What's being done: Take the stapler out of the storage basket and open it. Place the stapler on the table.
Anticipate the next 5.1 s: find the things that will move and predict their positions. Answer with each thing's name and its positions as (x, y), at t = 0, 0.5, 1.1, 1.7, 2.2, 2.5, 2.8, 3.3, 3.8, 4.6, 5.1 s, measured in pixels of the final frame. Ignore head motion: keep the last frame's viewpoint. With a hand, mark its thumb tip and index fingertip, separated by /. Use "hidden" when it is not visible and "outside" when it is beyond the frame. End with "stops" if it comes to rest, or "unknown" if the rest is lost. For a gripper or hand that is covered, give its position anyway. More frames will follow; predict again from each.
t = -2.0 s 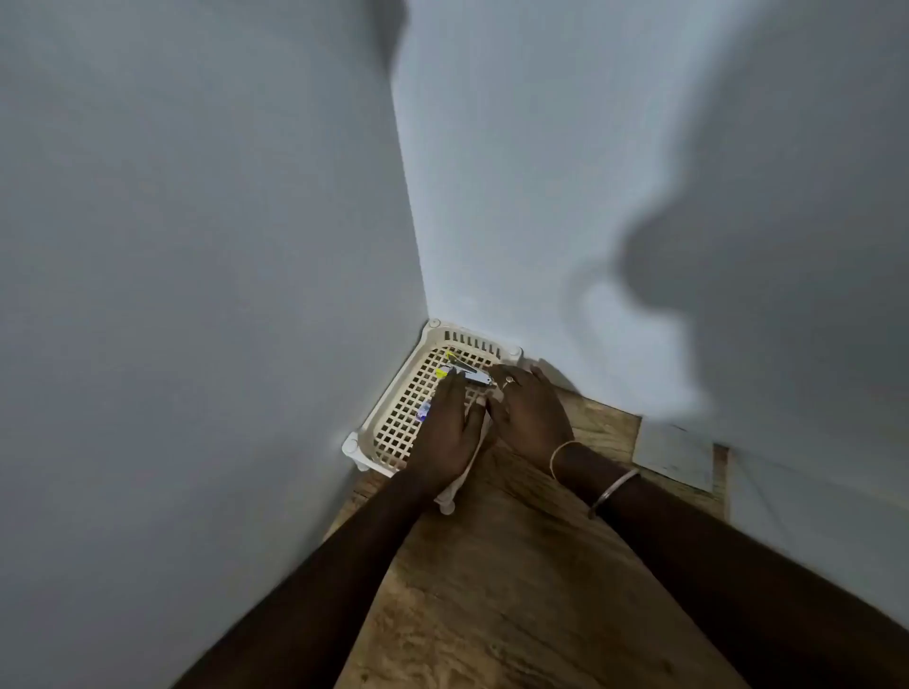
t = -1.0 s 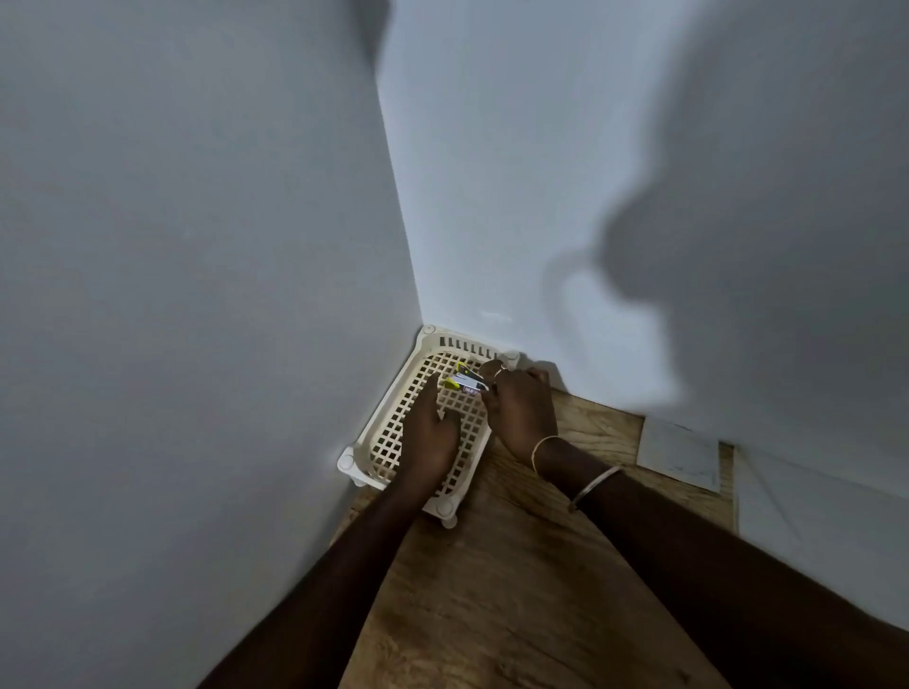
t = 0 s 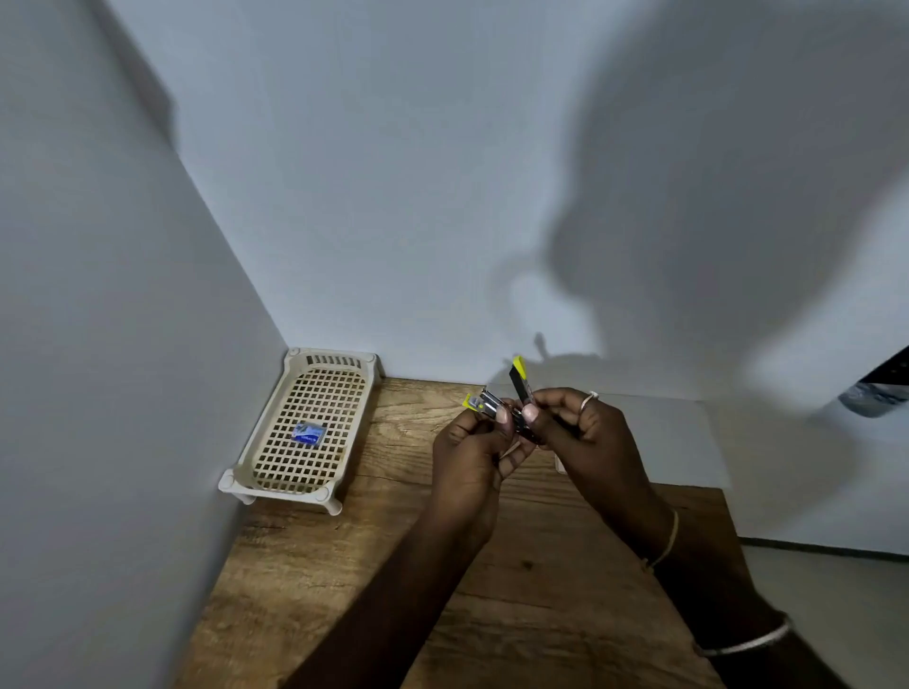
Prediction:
small metal stapler with yellow tips: (511, 409) (546, 420) (510, 412) (439, 395) (498, 454) (466, 421) (471, 417) (494, 434) (506, 522) (509, 532) (510, 532)
left hand: (513, 430)/(526, 413) (503, 400)/(507, 392) (461, 382)/(466, 375) (453, 395)/(464, 382) (472, 432)/(481, 397) (429, 388)/(439, 375) (427, 378)/(436, 370) (436, 413)/(445, 407) (453, 503)/(458, 510) (466, 537)/(463, 515) (465, 543)/(464, 518)
right hand: (527, 412)/(522, 404) (574, 431)/(565, 415) (524, 369)/(510, 354) (448, 388)/(420, 380) (460, 424)/(474, 406) (460, 440)/(491, 416) (470, 440)/(491, 385) (521, 447)/(531, 412) (538, 537)/(533, 505) (535, 545)/(533, 511) (533, 548)/(533, 505)

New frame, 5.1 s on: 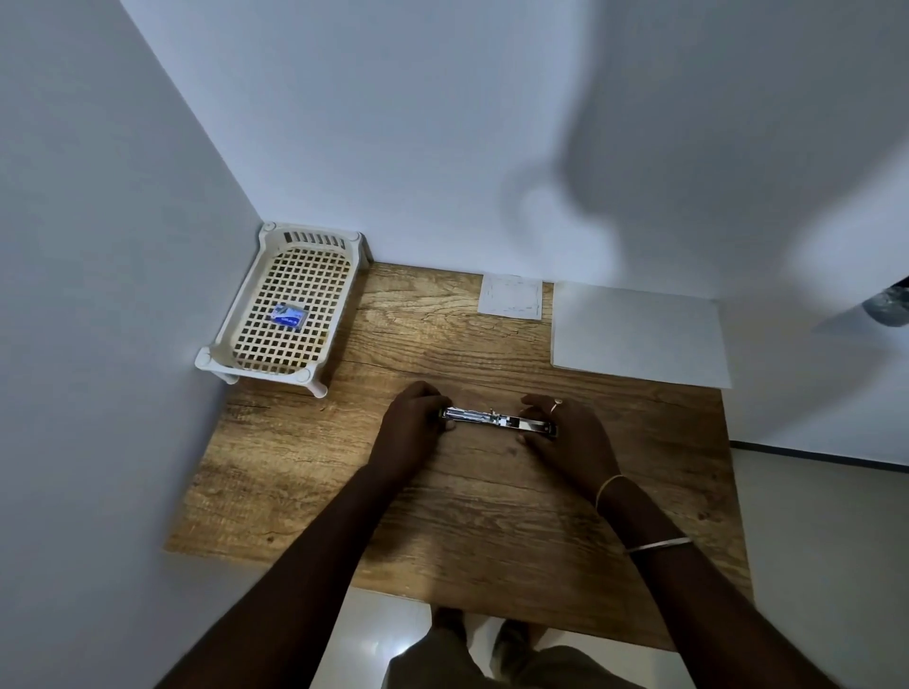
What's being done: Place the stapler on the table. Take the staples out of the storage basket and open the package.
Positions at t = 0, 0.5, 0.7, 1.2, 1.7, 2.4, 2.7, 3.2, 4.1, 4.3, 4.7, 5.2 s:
small blue staple box: (287, 315) (287, 315) (287, 315) (283, 313) (298, 300) (419, 294) (440, 295) (459, 297) (460, 309) (457, 312) (449, 316) (418, 341)
short strip of staples: hidden hidden hidden hidden hidden hidden hidden hidden hidden hidden (489, 329) (488, 406)
left hand: (451, 428)/(450, 406) (405, 377)/(392, 355) (330, 336)/(329, 321) (257, 322)/(260, 303) (281, 311)/(270, 288) (409, 303)/(396, 290) (430, 304)/(419, 291) (446, 313)/(425, 274) (453, 318)/(440, 282) (448, 321)/(436, 288) (439, 326)/(429, 295) (410, 352)/(396, 321)
right hand: (519, 436)/(522, 396) (464, 377)/(475, 352) (397, 349)/(409, 329) (294, 318)/(303, 305) (310, 309)/(315, 279) (433, 311)/(455, 263) (472, 318)/(494, 269) (500, 318)/(500, 305) (498, 330)/(486, 316) (492, 337)/(490, 325) (499, 341)/(500, 329) (491, 415)/(500, 408)

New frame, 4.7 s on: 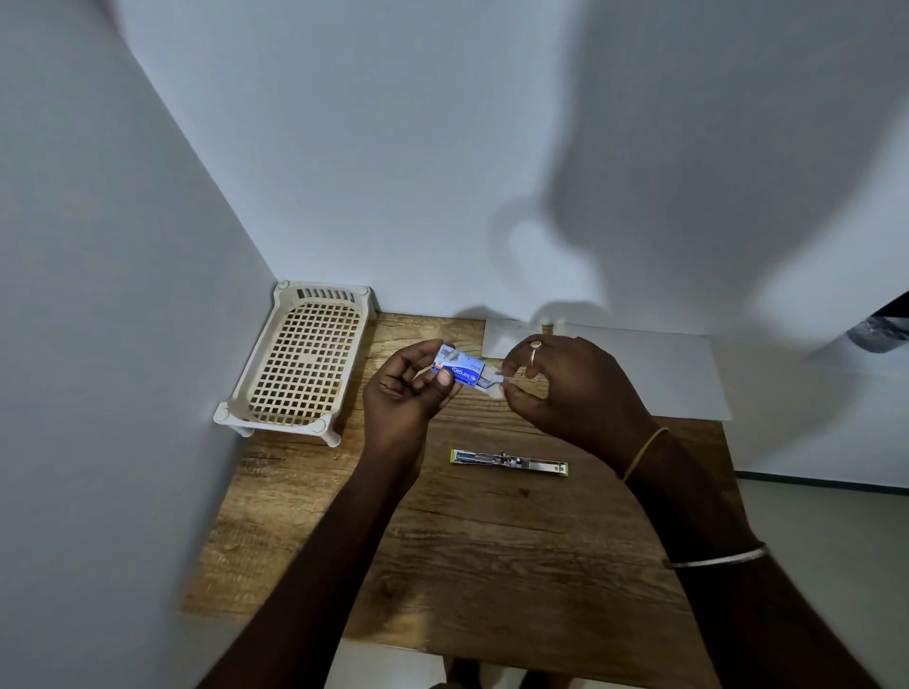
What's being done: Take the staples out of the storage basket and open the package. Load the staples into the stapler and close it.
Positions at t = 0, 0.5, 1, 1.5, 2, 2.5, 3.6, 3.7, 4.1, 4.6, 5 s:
small blue staple box: (460, 365) (430, 388) (434, 426) (439, 423) (442, 419) (443, 425) (305, 367) stops
short strip of staples: (500, 378) (503, 449) (498, 500) stops
left hand: (452, 376)/(441, 347) (424, 400)/(409, 371) (432, 436)/(419, 410) (436, 433)/(426, 409) (438, 433)/(427, 407) (434, 433)/(431, 408) (289, 378)/(290, 361) (286, 380)/(287, 361) (286, 382)/(289, 364) (297, 370)/(297, 340) (421, 430)/(433, 399)
right hand: (509, 387)/(508, 375) (503, 457)/(511, 450) (496, 500)/(504, 493) (472, 439)/(477, 417) (461, 427)/(467, 413) (450, 442)/(455, 405) (320, 378)/(321, 364) (317, 372)/(320, 360) (320, 370)/(323, 362) (361, 350)/(374, 341) (503, 423)/(504, 415)

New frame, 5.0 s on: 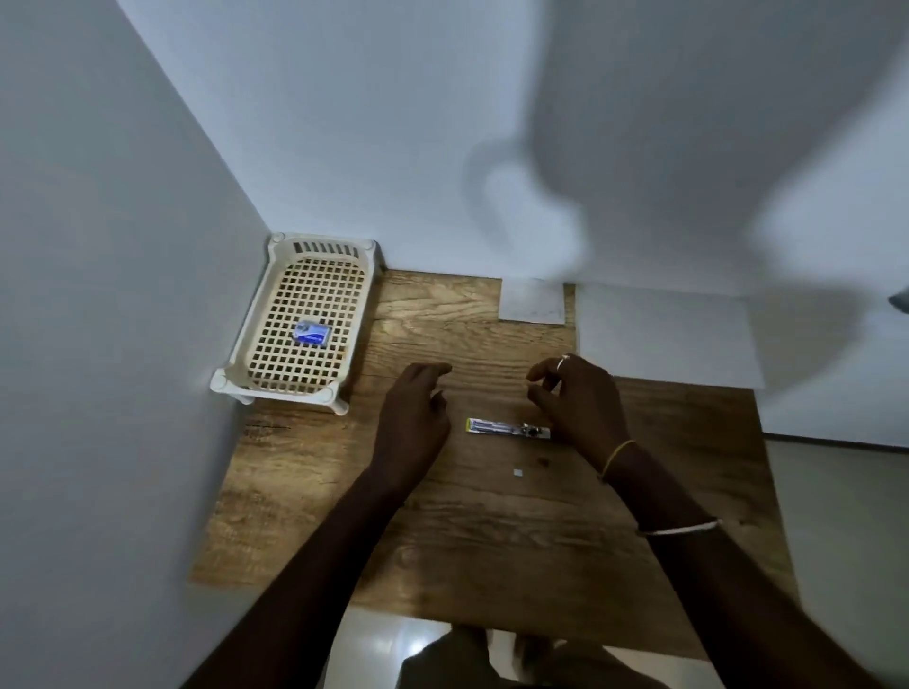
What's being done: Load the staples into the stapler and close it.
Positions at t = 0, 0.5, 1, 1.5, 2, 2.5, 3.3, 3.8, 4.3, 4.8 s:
small metal stapler with yellow tips: (521, 430) (521, 430) (521, 430) (521, 430) (521, 430) (521, 430) (495, 426) stops
short strip of staples: (517, 472) (517, 472) (506, 451) (493, 429) (496, 427) hidden hidden hidden hidden hidden
left hand: (438, 400)/(451, 367) (469, 456)/(487, 428) (474, 466)/(491, 441) (493, 442)/(492, 424) (489, 428)/(483, 407) (473, 415)/(473, 401) (481, 434)/(481, 412) stops
right hand: (527, 393)/(528, 385) (520, 478)/(522, 470) (516, 469)/(514, 463) (500, 441)/(502, 438) (494, 442)/(497, 426) (506, 416)/(506, 405) (497, 417)/(501, 421) (492, 418)/(499, 421) (497, 423)/(502, 421) (493, 418)/(490, 419)

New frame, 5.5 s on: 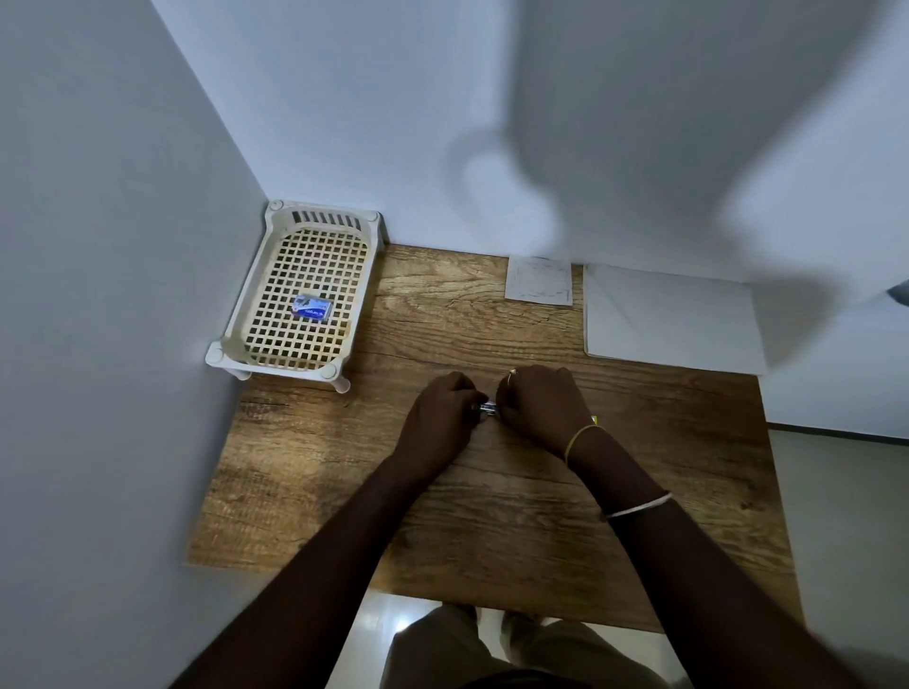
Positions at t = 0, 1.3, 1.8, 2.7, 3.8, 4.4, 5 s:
small metal stapler with yellow tips: (493, 409) (513, 411) (499, 411) (535, 411) (493, 406) (507, 402) (549, 363)
left hand: (484, 415)/(486, 399) (484, 415)/(485, 396) (483, 415)/(486, 398) (482, 416)/(485, 397) (479, 415)/(479, 378) (490, 415)/(490, 377) (518, 363)/(515, 348)
right hand: (501, 397)/(504, 401) (520, 415)/(519, 398) (499, 415)/(506, 410) (573, 419)/(570, 408) (495, 405)/(493, 399) (506, 407)/(500, 399) (528, 388)/(531, 346)

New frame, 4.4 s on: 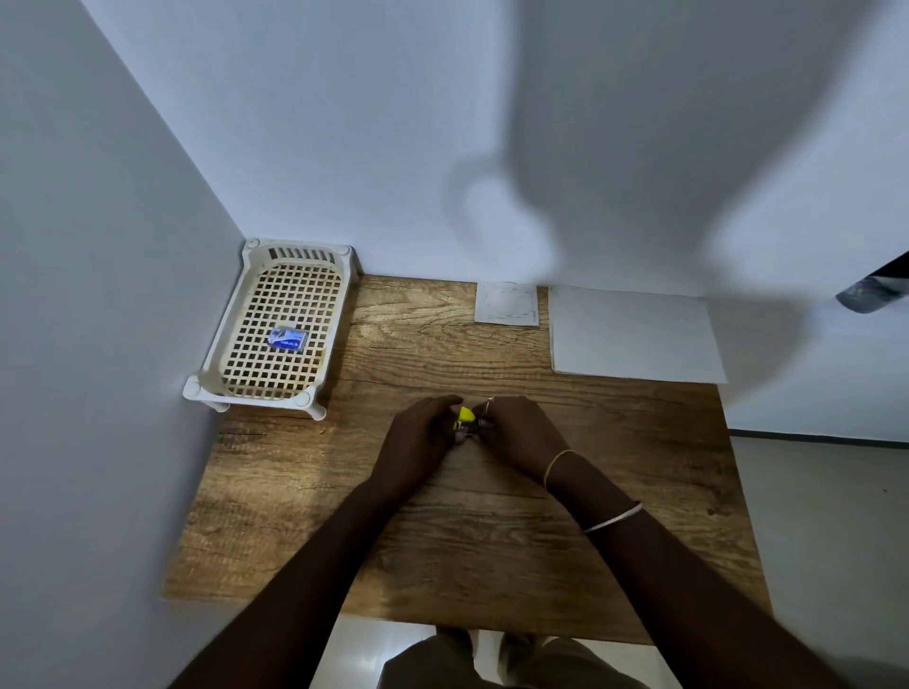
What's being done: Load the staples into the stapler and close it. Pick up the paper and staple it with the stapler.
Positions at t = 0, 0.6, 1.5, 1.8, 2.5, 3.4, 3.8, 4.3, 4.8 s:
small metal stapler with yellow tips: (473, 420) (503, 380) (557, 389) (570, 404) (601, 432) (598, 443) (595, 430) stops
left hand: (460, 434)/(459, 397) (477, 382)/(474, 368) (522, 381)/(510, 351) (524, 372)/(524, 378) (543, 450)/(542, 403) (552, 458)/(555, 425) (553, 448)/(535, 397) (484, 392)/(495, 305) (483, 390)/(494, 317)
right hand: (476, 426)/(471, 419) (487, 405)/(490, 366) (522, 402)/(531, 366) (534, 416)/(540, 385) (567, 449)/(574, 433) (579, 462)/(573, 438) (568, 432)/(580, 405) (522, 380)/(521, 309) (522, 374)/(515, 318)

